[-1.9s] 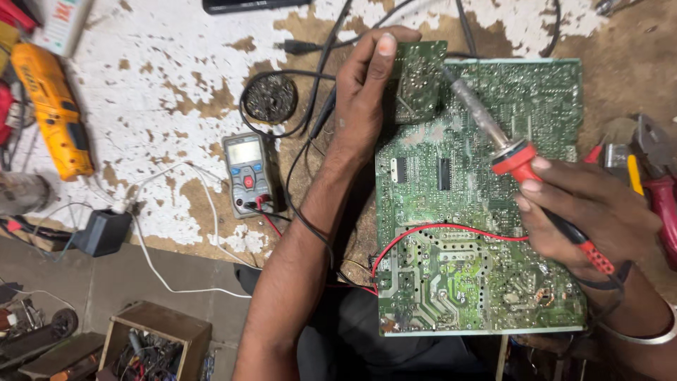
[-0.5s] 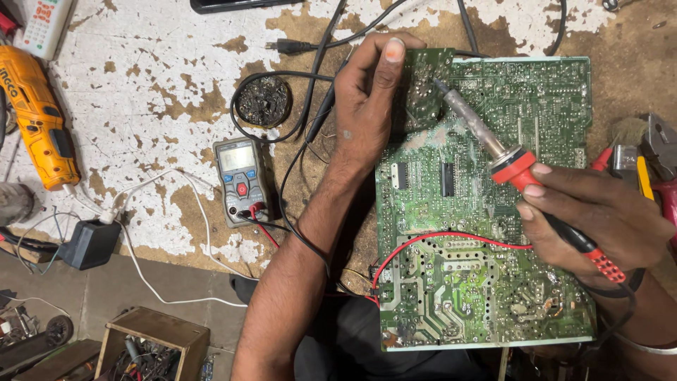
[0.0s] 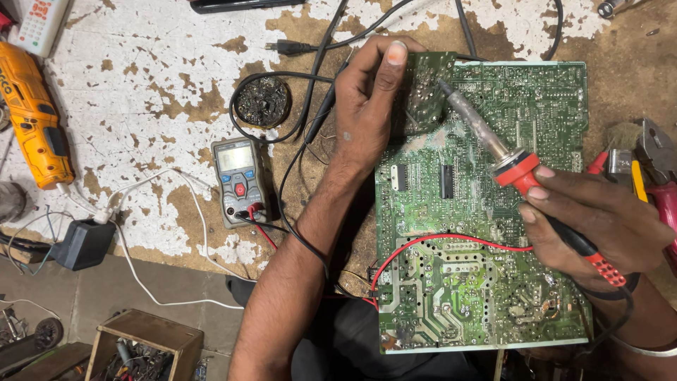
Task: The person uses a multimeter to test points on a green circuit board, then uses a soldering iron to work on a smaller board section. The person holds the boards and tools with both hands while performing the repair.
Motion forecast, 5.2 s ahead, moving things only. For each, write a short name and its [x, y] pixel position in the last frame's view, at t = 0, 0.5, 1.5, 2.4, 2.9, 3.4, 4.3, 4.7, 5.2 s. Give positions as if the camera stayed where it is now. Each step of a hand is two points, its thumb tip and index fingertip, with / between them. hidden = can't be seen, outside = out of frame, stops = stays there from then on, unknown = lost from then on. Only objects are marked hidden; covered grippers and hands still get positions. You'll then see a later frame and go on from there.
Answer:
red and black soldering iron: [520, 174] [520, 172] [528, 167] [533, 168] [535, 166] [529, 168] [526, 170] [523, 169] [536, 163]
left hand: [396, 55]/[418, 63] [397, 55]/[418, 66] [412, 69]/[415, 57] [408, 71]/[412, 60] [408, 73]/[416, 65] [404, 64]/[416, 66] [402, 62]/[414, 66] [394, 55]/[406, 60] [394, 37]/[409, 44]
right hand: [526, 200]/[536, 184] [526, 200]/[537, 190] [533, 205]/[543, 188] [566, 207]/[563, 191] [549, 206]/[552, 185] [540, 208]/[552, 186] [539, 205]/[550, 189] [532, 199]/[544, 179] [540, 192]/[554, 181]

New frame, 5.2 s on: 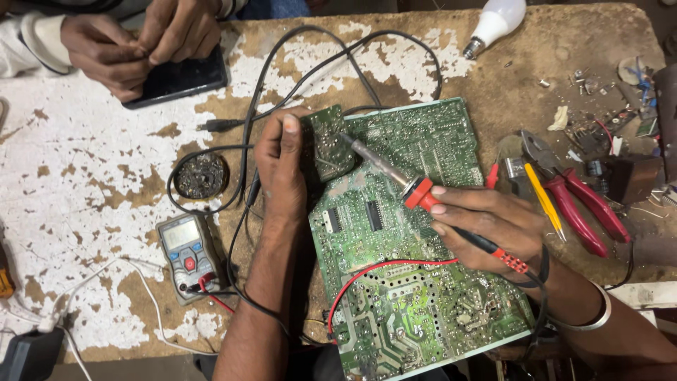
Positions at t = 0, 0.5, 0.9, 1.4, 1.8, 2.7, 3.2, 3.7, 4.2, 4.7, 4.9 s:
left hand: [291, 119]/[309, 121] [290, 120]/[312, 122] [291, 120]/[313, 121] [289, 119]/[311, 120] [287, 120]/[313, 120] [286, 118]/[312, 119] [285, 119]/[311, 122] [284, 117]/[311, 117] [285, 116]/[310, 113] [275, 114]/[306, 109] [274, 115]/[307, 112]
right hand: [436, 218]/[437, 208] [435, 221]/[440, 222] [434, 220]/[440, 227] [430, 217]/[433, 216] [432, 223]/[433, 211] [428, 223]/[428, 214] [432, 225]/[433, 216] stops

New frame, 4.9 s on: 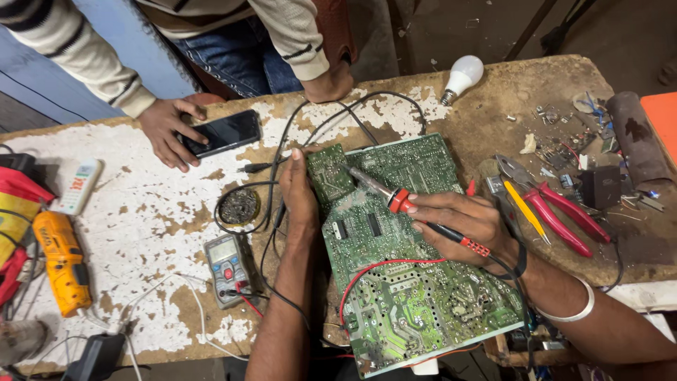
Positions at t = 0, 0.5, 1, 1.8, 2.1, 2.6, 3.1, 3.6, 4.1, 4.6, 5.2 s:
red and black soldering iron: [401, 201] [401, 202] [403, 201] [405, 201] [410, 201] [411, 197] [418, 189] [414, 193] [416, 191] [417, 189] [417, 183]
left hand: [294, 154]/[319, 153] [296, 154]/[320, 155] [304, 151]/[320, 145] [307, 157]/[325, 145] [306, 157]/[325, 146] [304, 157]/[324, 144] [303, 157]/[324, 147] [306, 158]/[330, 146] stops
right hand: [418, 222]/[415, 210] [418, 221]/[414, 210] [412, 216]/[412, 208] [415, 218]/[417, 212] [420, 217]/[422, 209] [424, 219]/[426, 207] [430, 213]/[436, 196] [424, 212]/[430, 201] [428, 212]/[434, 199] [427, 211]/[435, 197] [433, 203]/[437, 187]

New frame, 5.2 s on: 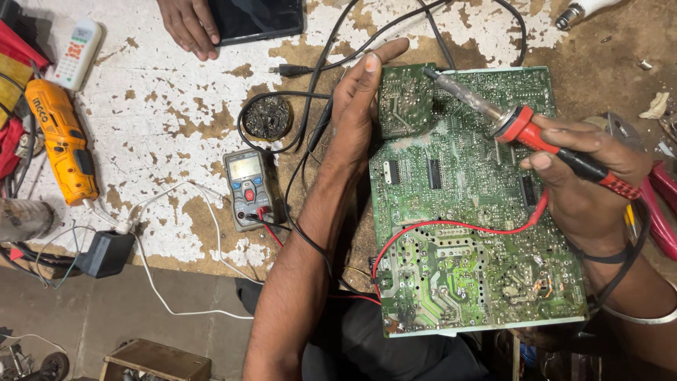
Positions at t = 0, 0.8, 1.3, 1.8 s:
red and black soldering iron: [519, 127] [502, 147] [502, 145] [508, 145]
small green circuit board: [405, 101] [401, 108] [390, 110] [403, 106]
left hand: [371, 62]/[402, 48] [375, 67]/[385, 60] [369, 65]/[389, 64] [372, 66]/[391, 61]
right hand: [536, 159]/[546, 137] [515, 179]/[526, 164] [511, 180]/[523, 166] [520, 178]/[531, 164]

